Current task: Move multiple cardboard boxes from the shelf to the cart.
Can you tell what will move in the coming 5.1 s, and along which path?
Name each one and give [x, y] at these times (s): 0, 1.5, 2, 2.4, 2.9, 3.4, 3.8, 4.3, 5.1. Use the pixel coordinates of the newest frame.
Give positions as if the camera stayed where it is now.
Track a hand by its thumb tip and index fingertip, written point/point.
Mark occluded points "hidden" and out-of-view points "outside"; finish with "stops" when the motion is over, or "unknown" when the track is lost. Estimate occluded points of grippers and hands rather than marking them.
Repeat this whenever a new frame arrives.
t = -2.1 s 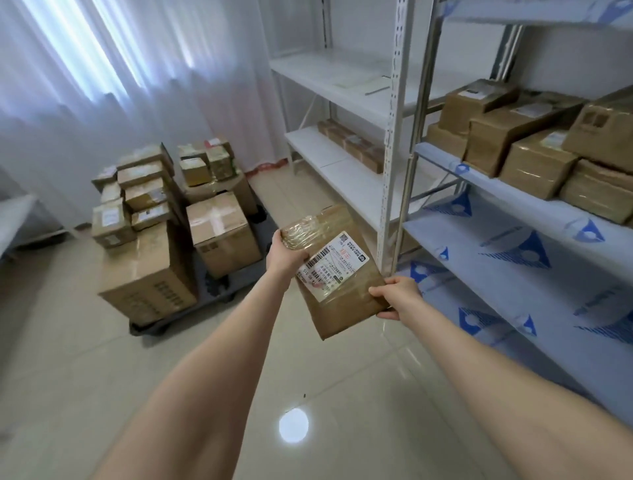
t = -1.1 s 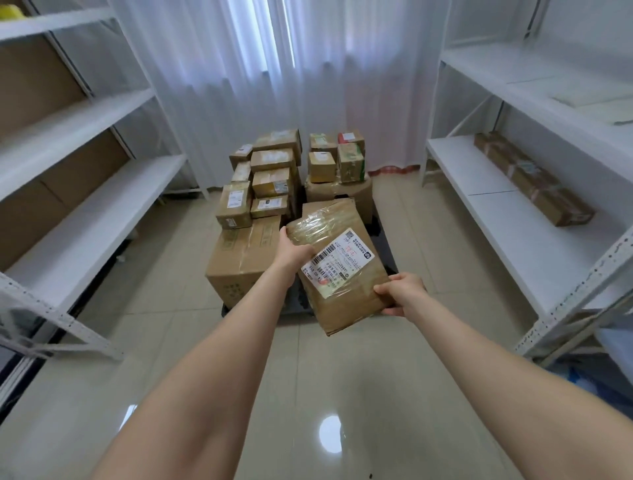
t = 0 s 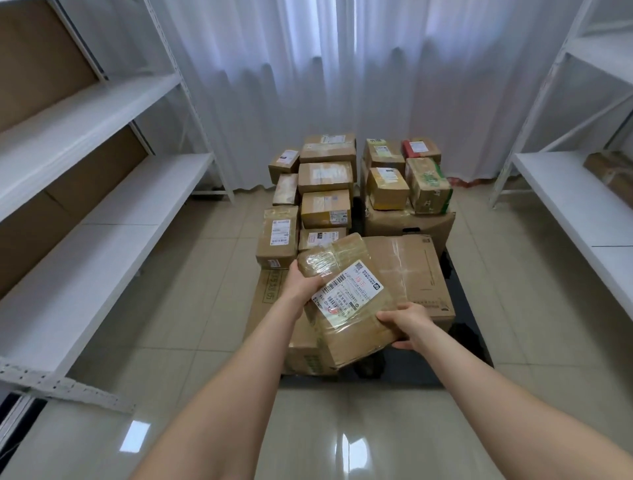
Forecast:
taped cardboard box with green end: [348, 299] [383, 235] [382, 231] stops
left hand: [327, 280]/[308, 262] [374, 227]/[369, 222] [371, 227]/[363, 223] [382, 204]/[377, 200] [468, 201]/[464, 184] outside unknown
right hand: [373, 317]/[389, 310] [388, 235]/[394, 232] [390, 229]/[407, 225] [409, 199]/[431, 197] [493, 203]/[531, 202] outside unknown

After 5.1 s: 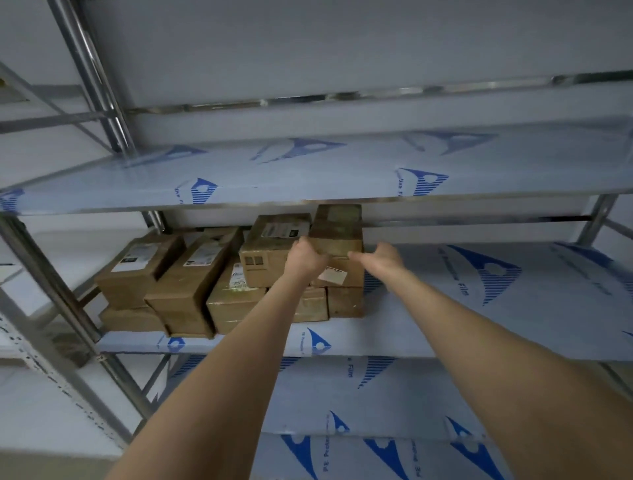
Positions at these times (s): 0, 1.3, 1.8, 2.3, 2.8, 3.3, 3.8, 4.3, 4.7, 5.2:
flat cardboard box with yellowish label: [337, 229] [298, 278] [114, 388] outside hidden hidden hidden hidden hidden hidden
left hand: [330, 257]/[310, 241] [280, 300]/[266, 300] [55, 403]/[32, 387] outside unknown
right hand: [349, 252]/[372, 248] [334, 341]/[334, 326] [180, 433]/[163, 422] outside unknown

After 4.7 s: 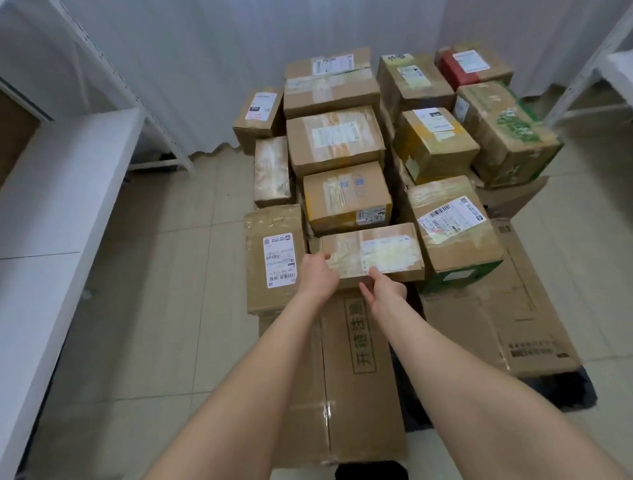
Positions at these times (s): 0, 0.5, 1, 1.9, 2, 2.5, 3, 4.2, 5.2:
flat cardboard box with yellowish label: [369, 255] [355, 254] [348, 246] stops
left hand: [330, 269]/[326, 253] [341, 275]/[342, 265] [340, 271]/[339, 259] [566, 298]/[546, 259] outside unknown
right hand: [368, 270]/[375, 273] [362, 273]/[363, 269] [358, 270]/[358, 268] outside outside unknown

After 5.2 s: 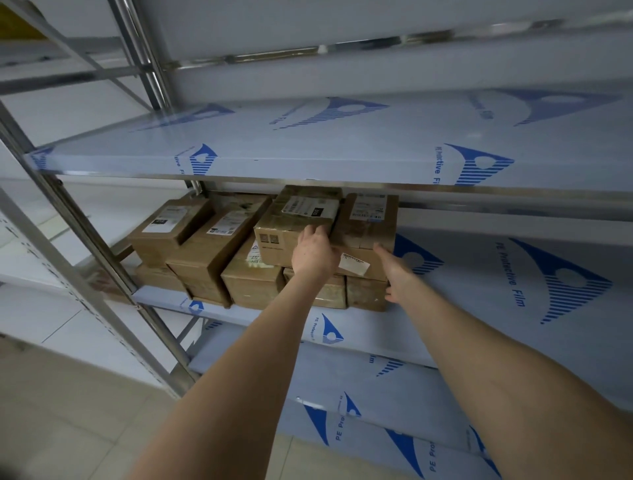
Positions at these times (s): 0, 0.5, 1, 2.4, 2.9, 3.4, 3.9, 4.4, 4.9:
cardboard box with blue-and-white label: [364, 236] [366, 237] [373, 239] [296, 311] [138, 445] outside outside hidden hidden
left hand: [330, 246]/[326, 224] [338, 260]/[320, 251] [349, 260]/[344, 251] [237, 310]/[197, 340] outside outside unknown
right hand: [372, 243]/[382, 263] [379, 247]/[386, 256] [392, 237]/[402, 261] [343, 312]/[340, 332] [186, 399]/[214, 414] outside outside outside outside

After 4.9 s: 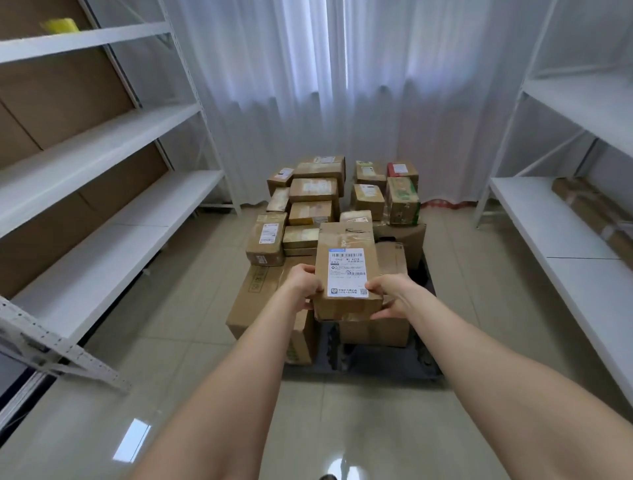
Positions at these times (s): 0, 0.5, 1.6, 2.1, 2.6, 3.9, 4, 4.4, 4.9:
cardboard box with blue-and-white label: [347, 270] [335, 220] [401, 229] [387, 242] stops
left hand: [320, 289]/[317, 271] [314, 224]/[311, 216] [382, 213]/[378, 209] [376, 225]/[375, 217] [391, 210]/[388, 205] outside outside unknown
right hand: [366, 289]/[368, 287] [343, 229]/[351, 223] [407, 229]/[418, 231] [400, 252]/[404, 250] [415, 219]/[421, 221] outside outside unknown

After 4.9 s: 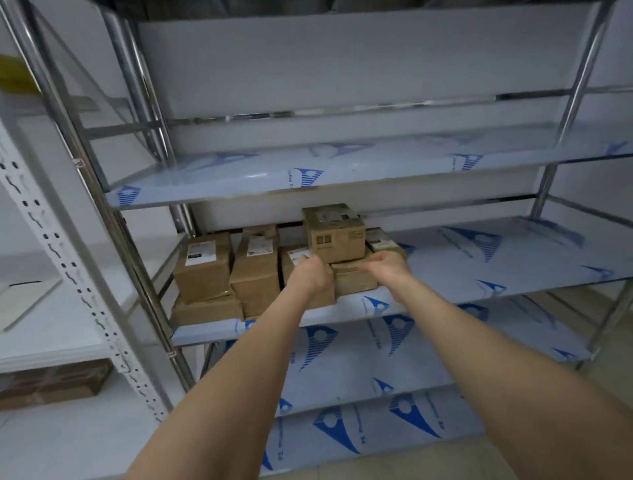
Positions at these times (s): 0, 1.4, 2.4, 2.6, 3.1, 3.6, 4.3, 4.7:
square cardboard box with black-and-white label: [333, 232] [335, 252] [229, 334] [170, 386] outside outside hidden hidden
left hand: [326, 274]/[317, 260] [330, 252]/[321, 259] [241, 349]/[204, 360] [175, 420]/[143, 438] outside unknown
right hand: [356, 264]/[366, 260] [358, 244]/[361, 253] [256, 338]/[262, 333] [207, 397]/[214, 387] outside outside unknown

